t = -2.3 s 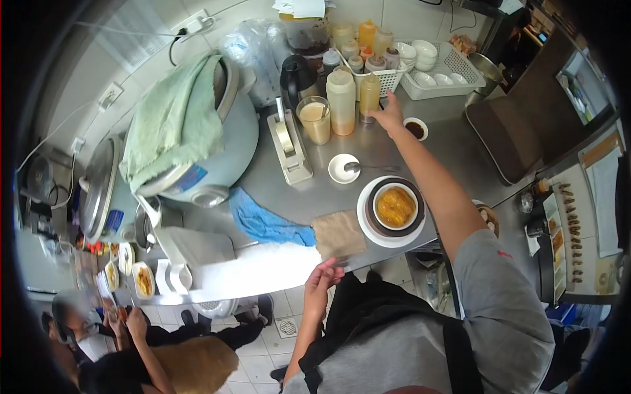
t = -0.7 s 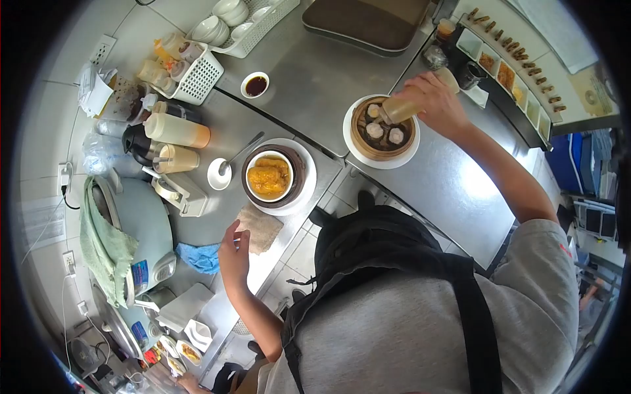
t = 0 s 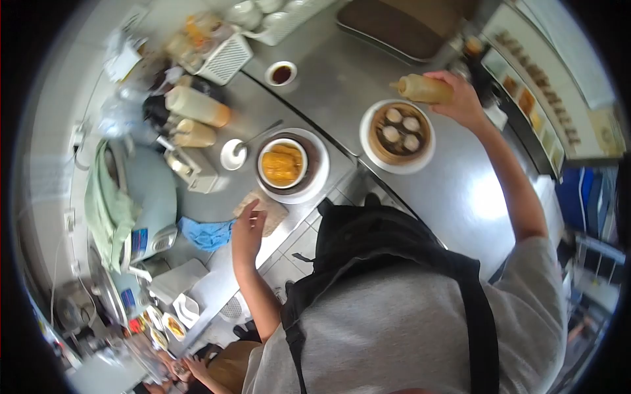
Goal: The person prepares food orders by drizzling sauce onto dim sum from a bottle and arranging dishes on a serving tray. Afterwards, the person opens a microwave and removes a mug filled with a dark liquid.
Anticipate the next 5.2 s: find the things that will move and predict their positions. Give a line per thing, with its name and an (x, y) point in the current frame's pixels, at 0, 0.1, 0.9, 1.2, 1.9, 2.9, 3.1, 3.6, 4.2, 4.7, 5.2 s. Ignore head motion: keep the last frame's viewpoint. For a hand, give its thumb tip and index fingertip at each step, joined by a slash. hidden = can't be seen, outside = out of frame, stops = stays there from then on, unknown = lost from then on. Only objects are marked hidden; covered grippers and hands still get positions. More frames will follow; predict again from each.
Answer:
yellow oil squeeze bottle: (424, 90) (377, 65) (222, 106) stops
bamboo dumpling steamer on white plate: (399, 133) (399, 133) (399, 133) (399, 133) (394, 134) (405, 5) outside (427, 5) (421, 11) stops
steamer with bowl of yellow food on white plate: (285, 164) (285, 164) (285, 164) (289, 166) (298, 172) (348, 62) (361, 32) (366, 24) (374, 21) stops
wooden clothespin: hidden hidden hidden hidden hidden hidden hidden hidden (557, 96) (555, 75) (463, 5)
left hand: (264, 214)/(258, 201) (261, 213)/(254, 200) (252, 170)/(256, 170) (257, 170)/(259, 171) (266, 188)/(269, 189) (314, 52)/(318, 55) (332, 19)/(335, 21) (347, 11)/(351, 11) (410, 49)/(415, 43) (406, 60)/(405, 53) (402, 67)/(401, 59)
right hand: (434, 101)/(428, 77) (376, 86)/(379, 54) (250, 76)/(259, 47) (441, 92)/(442, 93) (425, 138)/(420, 132) (431, 20)/(433, 19) (439, 14)/(444, 14) (440, 23)/(447, 22) (562, 102)/(564, 100) (562, 82)/(562, 83) (451, 3)/(459, 6)

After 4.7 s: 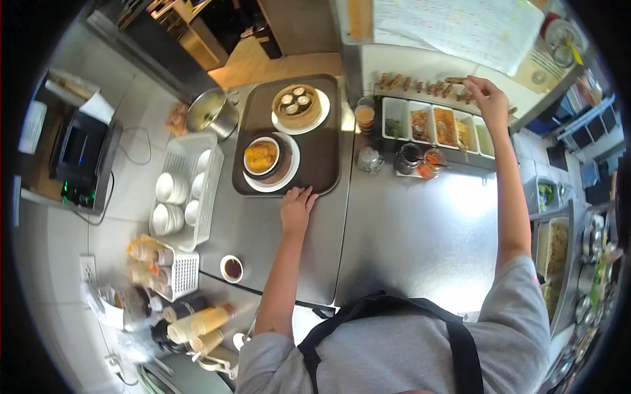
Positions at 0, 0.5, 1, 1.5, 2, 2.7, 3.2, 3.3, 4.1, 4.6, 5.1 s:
wooden clothespin: (456, 80) (327, 71) (328, 94) stops
white paper order ticket: hidden hidden hidden hidden hidden (262, 230) (288, 264) stops
left hand: (314, 195)/(309, 188) (316, 206)/(310, 199) (315, 206)/(310, 199) (314, 208)/(310, 202) (179, 178)/(168, 166) (271, 250)/(255, 233) (303, 275)/(278, 265) (304, 274)/(278, 264) (302, 275)/(279, 264) (304, 275)/(278, 264) (308, 275)/(278, 263)
right hand: (469, 84)/(469, 82) (315, 80)/(324, 75) (323, 89)/(331, 85) (354, 169)/(362, 143) (362, 192)/(370, 159) (352, 262)/(341, 251) (304, 265)/(302, 264) (301, 263)/(300, 262) (292, 269)/(289, 269) (321, 240)/(319, 240) (323, 278)/(307, 274)

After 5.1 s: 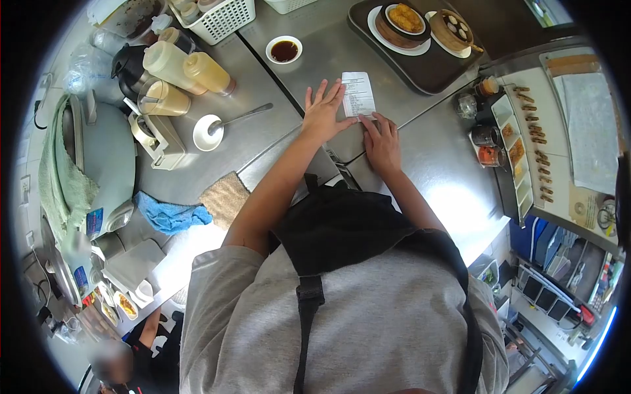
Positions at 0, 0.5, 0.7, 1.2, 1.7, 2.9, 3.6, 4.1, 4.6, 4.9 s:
left hand: (354, 120)/(342, 85) (352, 121)/(342, 86) (305, 108)/(296, 78) (120, 118)/(114, 114) (338, 186)/(344, 177) unknown
right hand: (369, 134)/(364, 117) (369, 134)/(363, 115) (367, 134)/(364, 116) (372, 121)/(371, 108) (372, 190)/(368, 186) (383, 133)/(383, 119) (383, 135)/(381, 122) unknown

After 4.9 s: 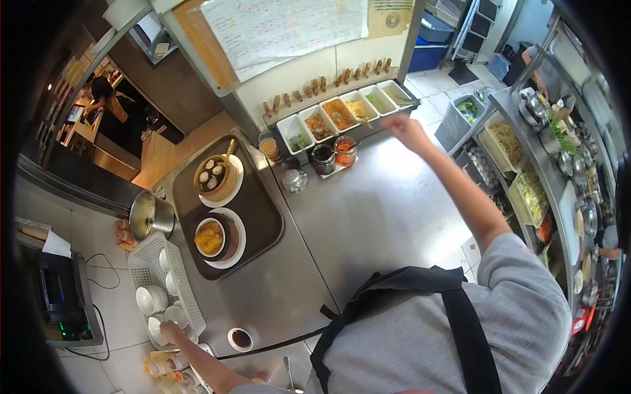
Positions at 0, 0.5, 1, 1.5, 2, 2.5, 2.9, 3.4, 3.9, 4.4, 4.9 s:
small white sauce bowl: (175, 317) (185, 277) (405, 175) (392, 132) (390, 131) (392, 131) (394, 137) (334, 260) (277, 336) (264, 336) (252, 336)
small metal condiment tongs: (404, 98) (399, 94) (401, 87) (406, 83) (414, 79) (426, 106) (425, 125) hidden hidden hidden hidden
left hand: (169, 319)/(170, 324) (173, 274)/(178, 276) (403, 162)/(393, 155) (394, 128)/(386, 123) (390, 120)/(388, 126) (386, 122)/(389, 128) (387, 129)/(390, 134) (328, 270)/(329, 266) (288, 335)/(272, 354) (278, 333)/(248, 359) (264, 334)/(236, 359)
right hand: (390, 129)/(384, 124) (401, 100)/(403, 93) (407, 89)/(404, 87) (413, 87)/(407, 86) (419, 84)/(416, 80) (432, 111)/(427, 107) (431, 127)/(425, 119) (399, 96)/(395, 88) (349, 204)/(331, 196) (322, 316)/(304, 312) (289, 332)/(281, 329)

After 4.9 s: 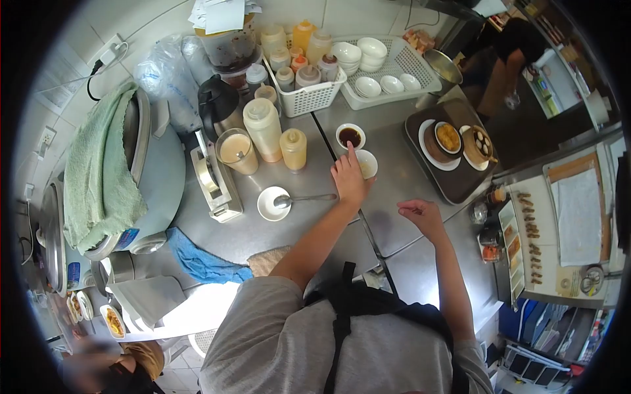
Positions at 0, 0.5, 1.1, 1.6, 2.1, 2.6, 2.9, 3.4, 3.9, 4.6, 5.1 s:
dark sauce squeeze bottle: hidden hidden hidden (306, 11) (409, 153) (409, 172) (410, 161) (412, 152) (409, 151) (412, 158) (400, 170)
brown folded cloth: (267, 261) (267, 261) (275, 267) (275, 269) (278, 268) (277, 269) (277, 269) (277, 269) (276, 260) stops
left hand: (372, 179)/(348, 143) (338, 228)/(349, 205) (279, 277)/(277, 273) (284, 279)/(276, 274) (282, 276)/(278, 273) (282, 276)/(278, 273) (281, 277)/(278, 275) (280, 278)/(277, 275) (277, 266)/(273, 265) (277, 267)/(273, 264) (270, 272)/(268, 262)
right hand: (402, 212)/(400, 203) (334, 100)/(331, 97) (277, 66)/(292, 56) (318, 8)/outside (391, 154)/(402, 129) (400, 182)/(397, 161) (402, 167)/(392, 153) (397, 153)/(394, 152) (396, 150)/(394, 149) (400, 155)/(393, 151) (401, 175)/(399, 157)

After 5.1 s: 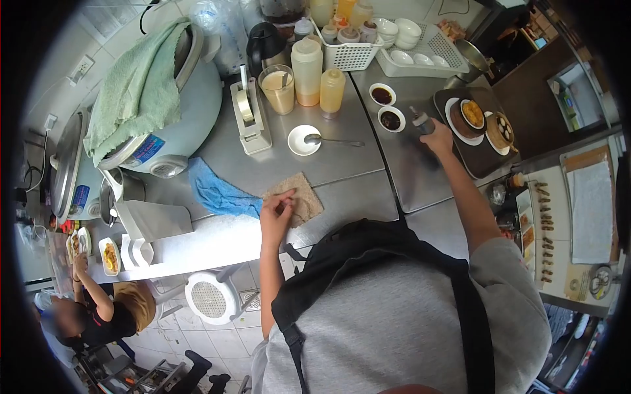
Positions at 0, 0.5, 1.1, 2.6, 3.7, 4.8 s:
dark sauce squeeze bottle: (427, 131) outside (332, 29) hidden hidden hidden
white dish of fried food: (109, 256) (109, 256) (109, 256) (109, 256) (112, 253) (117, 173)
left hand: (289, 203)/(289, 193) (235, 216)/(232, 209) (236, 263)/(231, 258) (237, 263)/(231, 258) (119, 263)/(123, 257) (85, 239)/(99, 225)
right hand: (427, 136)/(426, 119) outside (320, 24)/(323, 14) (282, 195)/(275, 192) (261, 322)/(250, 314) (479, 185)/(474, 179)

